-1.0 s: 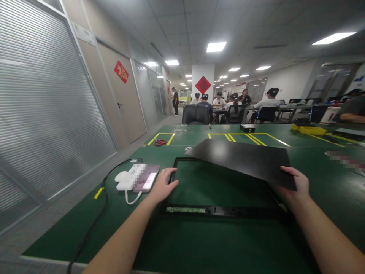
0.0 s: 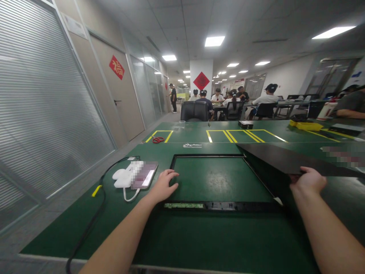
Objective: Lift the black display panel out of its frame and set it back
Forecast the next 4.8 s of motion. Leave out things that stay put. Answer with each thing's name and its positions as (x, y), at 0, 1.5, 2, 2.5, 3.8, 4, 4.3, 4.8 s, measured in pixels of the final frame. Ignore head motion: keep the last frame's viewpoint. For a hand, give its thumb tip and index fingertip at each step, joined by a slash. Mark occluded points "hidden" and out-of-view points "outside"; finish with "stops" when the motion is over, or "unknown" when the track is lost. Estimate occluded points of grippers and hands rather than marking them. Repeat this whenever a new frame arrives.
black display panel: (290, 158) (274, 156) (246, 162) (218, 169) (213, 171) stops
left hand: (177, 184)/(180, 177) (177, 184)/(180, 177) (171, 167)/(173, 167) (170, 170)/(170, 165) (175, 173)/(173, 169) (175, 174)/(173, 170) (176, 175)/(174, 171) (176, 177)/(174, 170)
right hand: (298, 170)/(311, 169) (291, 166)/(296, 163) unknown

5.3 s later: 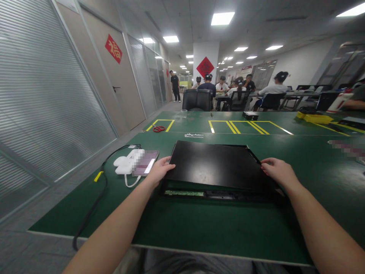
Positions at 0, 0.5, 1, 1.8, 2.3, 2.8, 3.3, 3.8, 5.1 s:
left hand: (177, 167)/(175, 158) (177, 168)/(175, 161) (175, 171)/(176, 166) (176, 173)/(174, 165) (174, 171)/(175, 163) (169, 169)/(171, 168) (172, 164)/(174, 160) (173, 160)/(171, 156) (171, 161)/(175, 159)

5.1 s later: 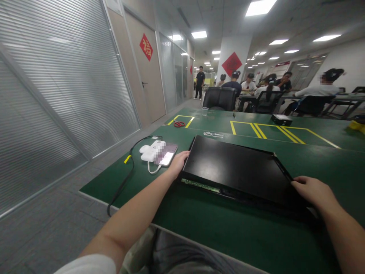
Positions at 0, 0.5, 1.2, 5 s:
black display panel: (236, 167) (235, 168) (238, 165) (306, 158)
left hand: (190, 155)/(193, 154) (197, 161)/(195, 155) (197, 159)/(197, 151) (191, 160)/(195, 155)
right hand: (291, 181)/(291, 184) (292, 181)/(290, 184) (286, 175)/(287, 177) (335, 175)/(346, 173)

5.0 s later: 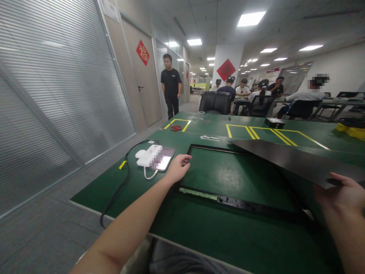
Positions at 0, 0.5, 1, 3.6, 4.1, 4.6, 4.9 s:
black display panel: (299, 160) (266, 162) (239, 166) (233, 172) stops
left hand: (188, 165)/(192, 159) (185, 154)/(188, 155) (180, 154)/(181, 151) (188, 172)/(188, 169) (189, 170)/(188, 171) stops
right hand: (327, 177)/(337, 174) (319, 177)/(328, 174) (286, 178)/(287, 175) unknown

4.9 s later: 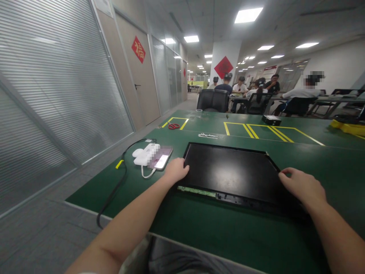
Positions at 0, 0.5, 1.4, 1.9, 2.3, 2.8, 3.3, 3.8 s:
left hand: (188, 166)/(185, 168) (186, 165)/(185, 162) (180, 165)/(183, 168) (184, 161)/(186, 157) (186, 159)/(184, 155) (187, 159)/(182, 154) (190, 157)/(188, 154) (191, 160)/(188, 161)
right hand: (280, 173)/(281, 176) (283, 172)/(284, 175) (286, 182)/(286, 182) stops

